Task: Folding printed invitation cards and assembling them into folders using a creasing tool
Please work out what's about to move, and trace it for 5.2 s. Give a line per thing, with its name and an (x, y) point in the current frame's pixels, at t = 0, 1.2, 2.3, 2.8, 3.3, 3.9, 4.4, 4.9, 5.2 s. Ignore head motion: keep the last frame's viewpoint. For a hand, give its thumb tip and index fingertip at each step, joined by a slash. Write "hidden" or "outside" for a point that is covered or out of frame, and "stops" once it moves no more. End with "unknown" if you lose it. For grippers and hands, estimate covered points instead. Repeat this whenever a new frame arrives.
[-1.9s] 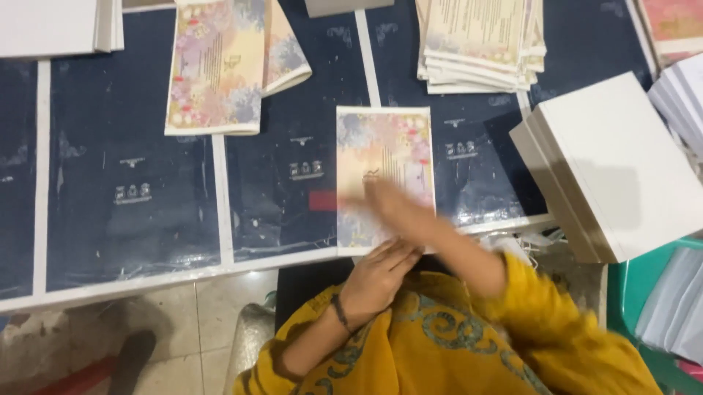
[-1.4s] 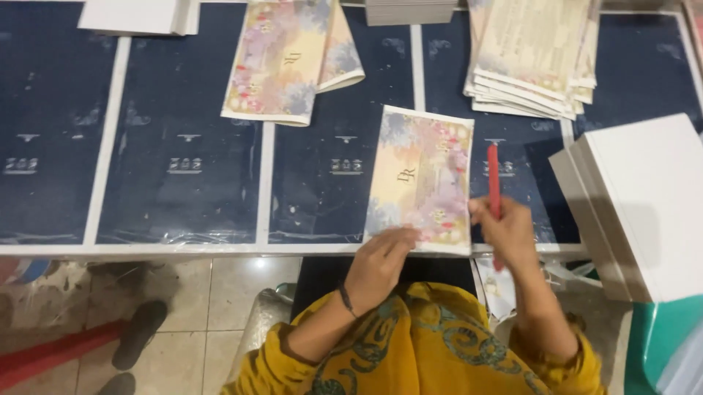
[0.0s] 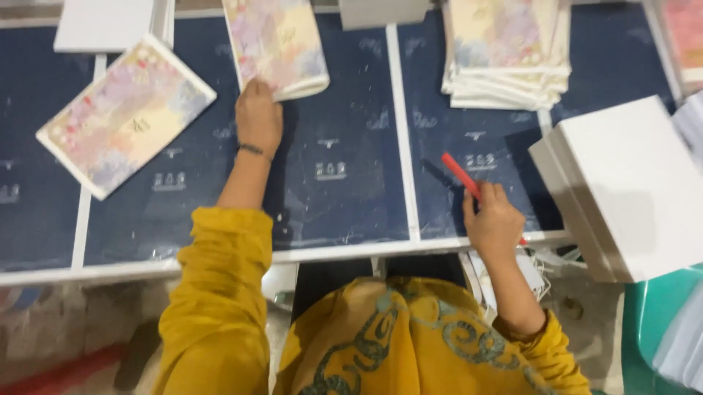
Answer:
red creasing tool: (475, 191) (411, 227) (484, 205) outside (689, 273) (520, 186) (511, 186) (477, 179) (473, 179)
floral invitation card: (277, 42) (417, 169) (371, 181) (382, 188) (376, 175) (337, 176) (333, 177) (344, 183) (342, 182)
white board sheet: hidden hidden hidden (638, 177) (622, 184) (438, 173) (435, 174) (419, 183) (418, 183)
left hand: (271, 105)/(269, 90) (396, 245)/(389, 223) (295, 256)/(289, 230) (305, 217)/(304, 196) (291, 151)/(289, 127) (389, 237)/(381, 215) (384, 238)/(381, 216) (379, 242)/(379, 222) (367, 297)/(372, 276)
right hand: (467, 191)/(477, 186) (399, 262)/(414, 218) (486, 233)/(499, 215) (675, 182)/outside (649, 221)/(692, 212) (478, 195)/(489, 208) (472, 197)/(482, 195) (462, 205)/(478, 200) (459, 208)/(475, 202)

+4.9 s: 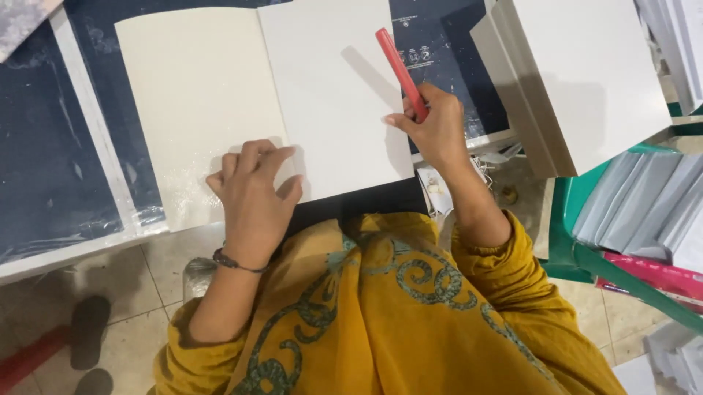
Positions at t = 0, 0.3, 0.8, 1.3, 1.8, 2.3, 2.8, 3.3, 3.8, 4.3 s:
red creasing tool: (404, 82) (400, 82) (411, 69) (382, 126) (384, 101) (277, 48) (388, 34) outside (404, 34) (393, 131)
floral invitation card: (236, 112) (242, 109) (328, 81) (327, 81) (328, 82) (306, 92) (296, 86) outside outside outside
floral invitation card: outside outside outside outside outside outside outside outside outside (301, 106)
left hand: (296, 181)/(292, 156) (293, 246)/(295, 222) (323, 153)/(314, 118) (342, 157)/(329, 110) (359, 181)/(345, 129) (371, 208)/(385, 181) (349, 179)/(351, 151) (223, 67)/(221, 65) (76, 28)/outside (275, 127)/(260, 102)
right hand: (391, 118)/(407, 109) (388, 121)/(406, 111) (389, 106)/(396, 108) (378, 167)/(382, 122) (393, 135)/(395, 108) (300, 79)/(293, 65) (392, 61)/(389, 45) (412, 8)/(443, 12) (383, 66)/(388, 53) (372, 137)/(371, 134)

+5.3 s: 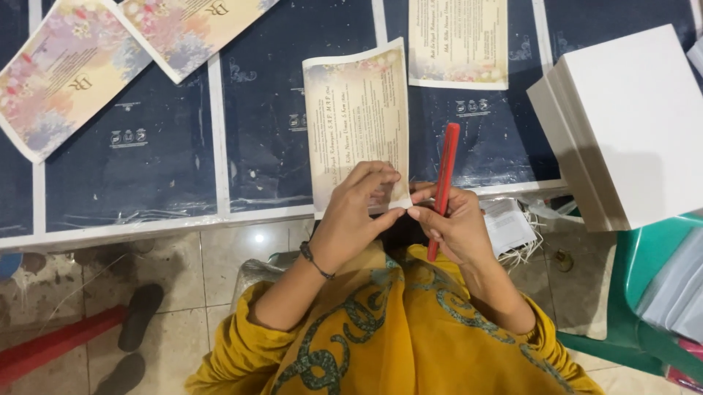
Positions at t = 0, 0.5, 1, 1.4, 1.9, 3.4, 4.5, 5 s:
red creasing tool: (444, 189) (444, 175) (411, 176) (379, 161) (564, 34) hidden (468, 135) (455, 136)
floral invitation card: (357, 129) (359, 134) (357, 135) (325, 134) (337, 132) (337, 148) (304, 145) (305, 149)
white board sheet: hidden hidden hidden hidden hidden (589, 122) (396, 140) (391, 143)
left hand: (404, 212)/(399, 179) (401, 198)/(400, 190) (396, 203)/(399, 197) (355, 226)/(306, 202) (189, 139)/(164, 106) (345, 192)/(350, 180) (348, 212)/(349, 187) (346, 250)/(359, 237)
right hand: (405, 211)/(412, 199) (423, 200)/(427, 189) (416, 191)/(415, 174) (371, 183)/(377, 182) (514, 46)/(529, 33) (617, 144)/(646, 135) (439, 167)/(459, 160) (435, 170)/(450, 164)

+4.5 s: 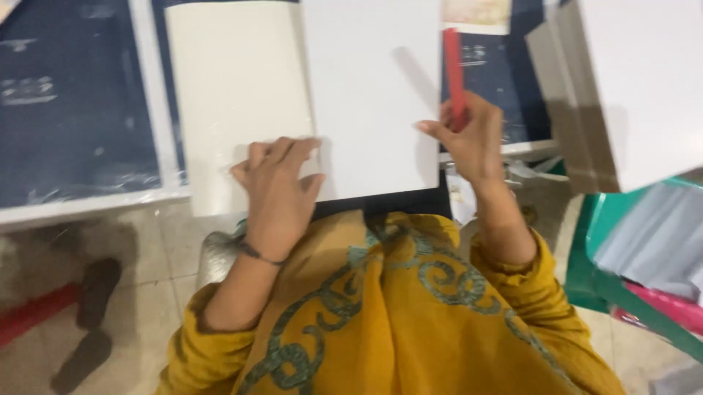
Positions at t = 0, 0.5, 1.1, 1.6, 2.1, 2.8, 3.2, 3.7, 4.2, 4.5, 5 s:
red creasing tool: (455, 88) (440, 88) (430, 70) (396, 104) (291, 50) (449, 67) outside (440, 46) (424, 117) (411, 139) (416, 144)
floral invitation card: (264, 101) (265, 105) (347, 86) (341, 81) (336, 86) (345, 81) outside outside stops
floral invitation card: outside outside outside outside outside outside outside outside (333, 73) (321, 65) (335, 74)
left hand: (321, 180)/(321, 151) (320, 223)/(335, 208) (347, 138)/(351, 123) (387, 183)/(380, 130) (396, 207)/(405, 177) (334, 180)/(321, 146) (47, 50)/outside outside (291, 97)/(266, 53) (392, 158)/(362, 151) (375, 154)/(360, 150)
right hand: (421, 125)/(444, 117) (416, 129)/(433, 121) (410, 102)/(414, 105) (403, 139)/(405, 105) (315, 77)/(295, 62) (413, 88)/(415, 80) outside (416, 81)/(417, 62) (398, 128)/(399, 121) (382, 179)/(385, 141) (386, 170)/(391, 159)

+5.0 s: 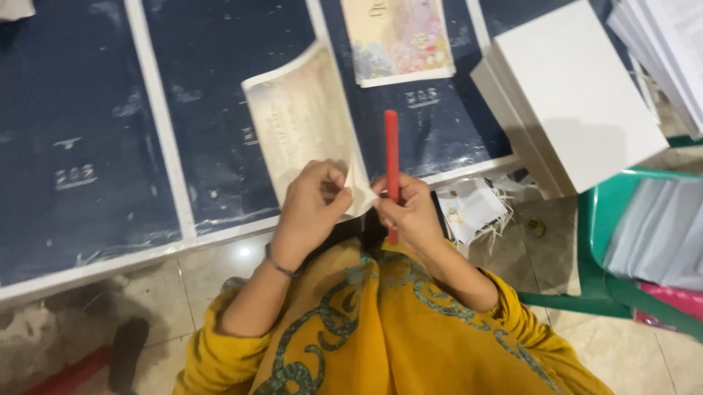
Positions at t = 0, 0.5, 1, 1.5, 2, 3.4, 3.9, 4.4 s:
red creasing tool: (392, 176) (408, 160) (654, 67) (585, 171) (431, 117) (362, 118) (365, 162) (285, 226)
floral invitation card: (308, 132) (299, 146) (294, 146) (294, 146) (247, 149) (243, 147) (308, 135) (310, 136)
white board sheet: hidden (585, 94) (567, 93) (500, 103) (346, 125) (321, 137) hidden hidden
left hand: (355, 189)/(343, 187) (207, 226)/(197, 223) (203, 212)/(190, 203) (266, 201)/(265, 189) (315, 199)/(308, 178) (277, 199)/(275, 172) (350, 195)/(323, 154) (370, 241)/(374, 215)
right hand: (370, 201)/(373, 192) (430, 182)/(429, 168) (597, 88)/(645, 94) (554, 113)/(558, 103) (397, 133)/(413, 132) (368, 146)/(378, 139) (371, 197)/(366, 157) (295, 196)/(322, 205)

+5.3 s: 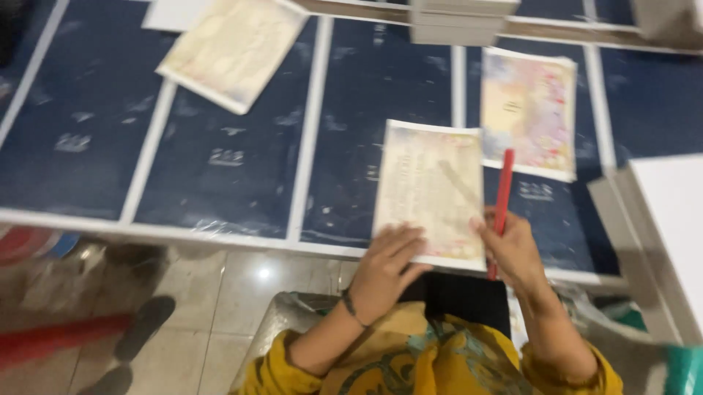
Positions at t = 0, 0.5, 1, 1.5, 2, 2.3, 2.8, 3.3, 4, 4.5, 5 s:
red creasing tool: (501, 211) (587, 120) (500, 193) (472, 219) (489, 234) (502, 231) (507, 237) (496, 233) (483, 239) (506, 240) outside
floral invitation card: (432, 194) (522, 110) stops
floral invitation card: (234, 49) (228, 47) (255, 34) (412, 169) (414, 185) (421, 184) (426, 186) (423, 182) (419, 191) (401, 178) (393, 194)
left hand: (428, 267)/(426, 242) (292, 109)/(268, 88) (267, 75)/(253, 66) (346, 200)/(338, 185) (448, 256)/(443, 240) (455, 253)/(452, 234) (463, 254)/(465, 228) (460, 256)/(461, 233) (461, 256)/(456, 242) (304, 243)/(300, 235) (285, 253)/(278, 250)
right hand: (476, 215)/(476, 222) (561, 145)/(574, 147) (484, 215)/(487, 204) (445, 232)/(450, 226) (465, 252)/(462, 236) (467, 239)/(469, 238) (476, 239)/(471, 241) (464, 247)/(470, 236) (455, 255)/(460, 244) (499, 273)/(498, 259) (698, 232)/outside

